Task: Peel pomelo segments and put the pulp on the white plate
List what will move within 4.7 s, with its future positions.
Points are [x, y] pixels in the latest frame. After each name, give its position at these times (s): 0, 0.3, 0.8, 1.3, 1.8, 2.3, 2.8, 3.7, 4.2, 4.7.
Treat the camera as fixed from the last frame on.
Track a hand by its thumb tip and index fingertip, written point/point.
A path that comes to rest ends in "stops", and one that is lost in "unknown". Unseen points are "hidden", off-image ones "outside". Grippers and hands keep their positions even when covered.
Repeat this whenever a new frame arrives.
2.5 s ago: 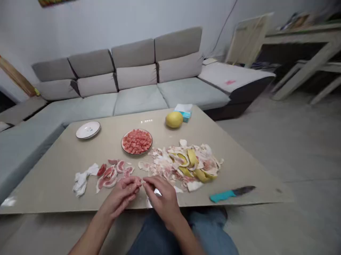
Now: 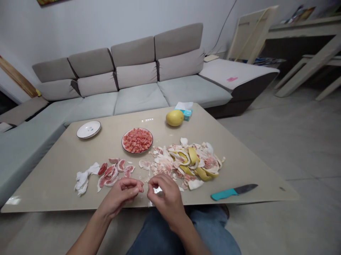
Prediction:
small piece of pomelo pulp: [141, 188] [141, 183] [140, 184] [142, 185] [142, 186] [141, 187] [142, 188] [139, 179] [134, 180] [132, 179]
left hand: [141, 189]/[142, 189] [139, 187]/[141, 187] [141, 185]/[140, 184] [145, 183]/[143, 183] [142, 184]/[143, 184] [141, 187]/[142, 185] [142, 188]/[143, 187] [139, 178]/[140, 174] [136, 179]/[135, 180] [133, 178]/[132, 177]
right hand: [151, 184]/[149, 189] [160, 177]/[153, 173] [152, 177]/[147, 175] [144, 186]/[141, 185] [142, 188]/[143, 186] [142, 186]/[142, 185] [144, 188]/[144, 188] [139, 180]/[139, 176] [139, 179]/[141, 179] [144, 169]/[144, 168]

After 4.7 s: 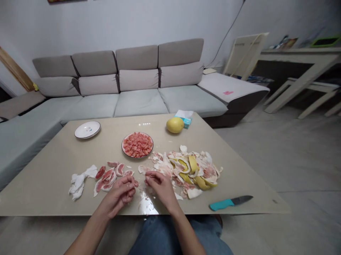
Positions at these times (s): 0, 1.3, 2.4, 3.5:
small piece of pomelo pulp: [134, 186] [134, 177] [136, 135] hidden
left hand: [135, 185]/[133, 183] [136, 178]/[135, 176] [136, 129]/[136, 129] [135, 128]/[136, 128]
right hand: [146, 176]/[146, 175] [139, 179]/[135, 179] [135, 133]/[135, 130] [150, 177]/[146, 179]

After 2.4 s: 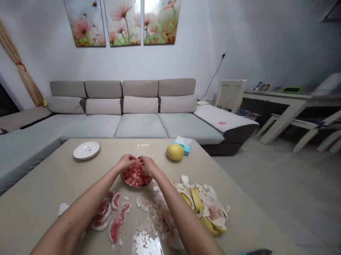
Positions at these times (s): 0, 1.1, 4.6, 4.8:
white plate with dark rim and blue print: [86, 150] [86, 150] [112, 173] [119, 174]
left hand: [138, 154]/[138, 154] [137, 153]/[138, 152] [99, 174]/[101, 175] [106, 174]/[107, 176]
right hand: [136, 158]/[137, 155] [150, 213]/[145, 215] unknown

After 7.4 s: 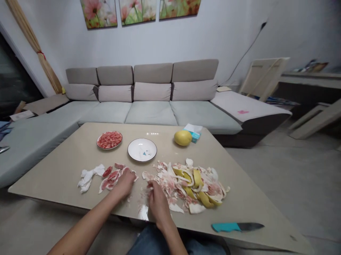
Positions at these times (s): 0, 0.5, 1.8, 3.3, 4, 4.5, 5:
pomelo segment with white membrane: [131, 192] [139, 193] [137, 193] [131, 197] [134, 199] [135, 195] [129, 181]
left hand: [136, 178]/[136, 178] [142, 187]/[141, 180] [142, 186]/[142, 183] [134, 196]/[135, 191] [136, 201]/[141, 202] [133, 193]/[140, 190] [133, 174]/[136, 173]
right hand: [153, 188]/[148, 186] [145, 190]/[140, 190] [150, 192]/[144, 188] [142, 200]/[137, 202] [137, 195]/[131, 191] [139, 193]/[134, 194] [152, 171]/[148, 172]

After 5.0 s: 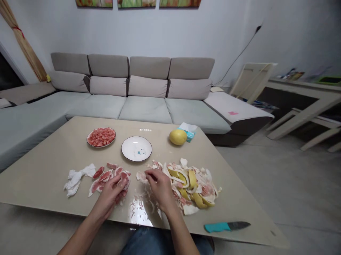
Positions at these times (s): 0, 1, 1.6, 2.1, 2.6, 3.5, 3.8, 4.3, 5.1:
pomelo segment with white membrane: [123, 184] [125, 184] [126, 180] [133, 185] [135, 186] [133, 192] [132, 191] [134, 193] [121, 198]
left hand: [128, 179]/[130, 177] [127, 184]/[127, 181] [131, 181]/[129, 176] [137, 186]/[133, 183] [136, 187]/[134, 185] [134, 186]/[135, 174] [134, 186]/[136, 178] [136, 186]/[138, 180] [124, 192]/[129, 192]
right hand: [148, 174]/[144, 175] [142, 185]/[138, 187] [146, 179]/[141, 178] [143, 185]/[138, 187] [143, 184]/[141, 186] [145, 182]/[144, 187] [139, 185]/[138, 192] [140, 189]/[146, 201] [164, 178]/[163, 185]

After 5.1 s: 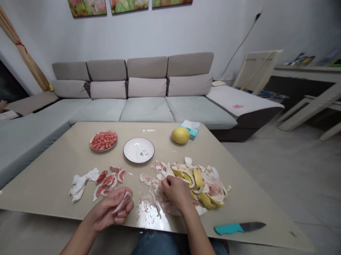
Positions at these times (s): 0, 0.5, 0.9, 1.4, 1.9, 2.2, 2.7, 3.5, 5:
pomelo segment with white membrane: [123, 203] [132, 188] [133, 187] [133, 186] [133, 186] [134, 186] [134, 188] [134, 189] [131, 185]
left hand: [125, 196]/[131, 196] [135, 189]/[136, 181] [137, 181]/[138, 179] [137, 184]/[138, 179] [137, 185]/[137, 176] [138, 187]/[138, 178] [136, 188]/[135, 184] [137, 191]/[137, 180] [132, 186]/[130, 176]
right hand: [167, 179]/[167, 187] [159, 181]/[160, 189] [141, 189]/[137, 187] [141, 194]/[138, 196] [140, 192]/[135, 193] [141, 194]/[136, 195] [147, 190]/[144, 192] [143, 195]/[138, 197] [156, 179]/[154, 184]

